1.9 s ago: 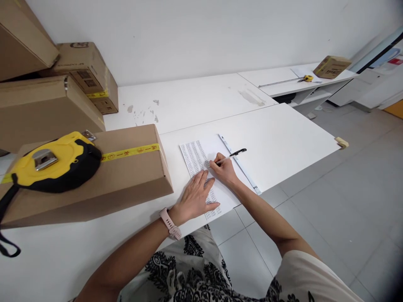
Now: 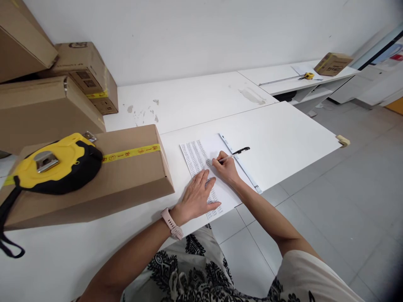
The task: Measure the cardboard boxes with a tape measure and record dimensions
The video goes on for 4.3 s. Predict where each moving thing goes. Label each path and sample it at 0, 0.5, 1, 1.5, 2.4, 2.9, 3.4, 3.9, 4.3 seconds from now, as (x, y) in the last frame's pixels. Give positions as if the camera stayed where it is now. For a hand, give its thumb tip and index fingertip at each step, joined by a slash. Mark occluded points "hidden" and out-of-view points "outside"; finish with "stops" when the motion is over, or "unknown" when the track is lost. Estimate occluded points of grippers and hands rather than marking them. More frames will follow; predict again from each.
yellow and black tape measure: (59, 164) (59, 164) (59, 164) (59, 164) (59, 164) (59, 164) (72, 165) outside outside
cardboard box with yellow tape stripe: (102, 176) (102, 176) (102, 176) (102, 176) (102, 176) (102, 176) (102, 176) (90, 190) (117, 213)
black-capped pen: (233, 154) (232, 155) (233, 154) (234, 154) (234, 154) (221, 163) (202, 167) stops
right hand: (214, 161)/(220, 165) (213, 161)/(219, 165) (213, 161)/(220, 164) (214, 160)/(221, 164) (214, 160)/(220, 164) (225, 156)/(217, 149) (179, 169)/(177, 145) (138, 176)/(150, 141) (179, 229)/(183, 195)

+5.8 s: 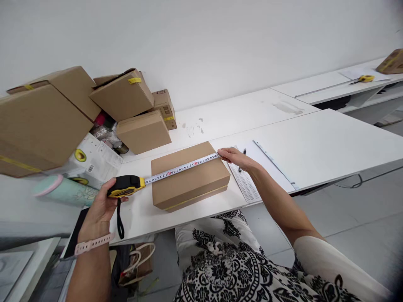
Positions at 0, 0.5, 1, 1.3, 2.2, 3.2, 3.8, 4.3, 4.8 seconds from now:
yellow and black tape measure: hidden hidden (123, 189) (139, 221) (223, 254) hidden (138, 198) (200, 254) (212, 260)
cardboard box with yellow tape stripe: (190, 176) (190, 176) (190, 176) (190, 176) (190, 176) (190, 176) (187, 172) (182, 169) (182, 169)
right hand: (217, 150)/(225, 159) (213, 153)/(220, 160) (212, 155)/(218, 160) (222, 124)/(223, 128) (185, 149)/(188, 151) (228, 137)/(224, 136) (216, 159)/(216, 145) (203, 131)/(197, 131) unknown

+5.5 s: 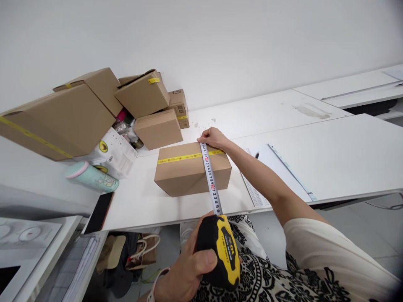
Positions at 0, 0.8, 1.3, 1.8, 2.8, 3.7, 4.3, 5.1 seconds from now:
yellow and black tape measure: (218, 250) (215, 251) (225, 242) (194, 207) (164, 160) stops
black-capped pen: (256, 157) (256, 157) (256, 157) (256, 157) (281, 157) stops
left hand: (214, 253)/(220, 214) (217, 265)/(216, 206) (236, 272)/(229, 201) (212, 221)/(196, 172) (268, 196)/(264, 178) (271, 193)/(261, 175) stops
right hand: (198, 141)/(204, 144) (206, 128)/(209, 136) (248, 131)/(247, 124) (248, 171)/(243, 158) (272, 149)/(268, 157) (262, 162)/(268, 165) stops

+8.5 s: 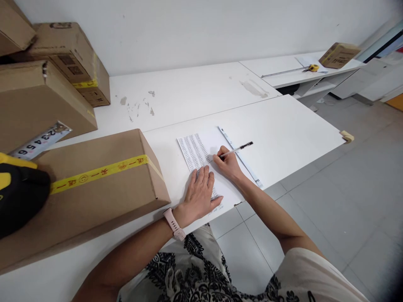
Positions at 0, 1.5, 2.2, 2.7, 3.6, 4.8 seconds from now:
yellow and black tape measure: (20, 192) outside (65, 200) (85, 189) outside outside
cardboard box with yellow tape stripe: (88, 190) (81, 201) (84, 227) stops
black-capped pen: (235, 150) (192, 157) stops
right hand: (213, 157)/(220, 160) (140, 225)/(148, 187) (176, 182)/(172, 171) (126, 172)/(114, 165) (107, 192)/(100, 182) (81, 146)/(71, 146)

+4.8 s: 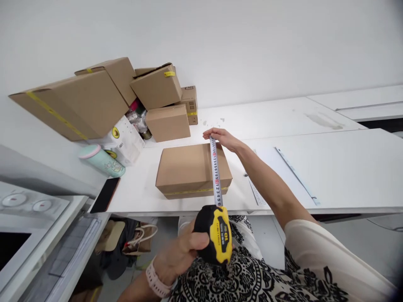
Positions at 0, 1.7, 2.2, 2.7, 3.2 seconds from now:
yellow and black tape measure: (214, 233) hidden (143, 198) (193, 213) (217, 227)
right hand: (209, 136)/(204, 136) (237, 140)/(230, 144) (231, 177)/(231, 164) (227, 136)/(223, 134) (205, 132)/(203, 136)

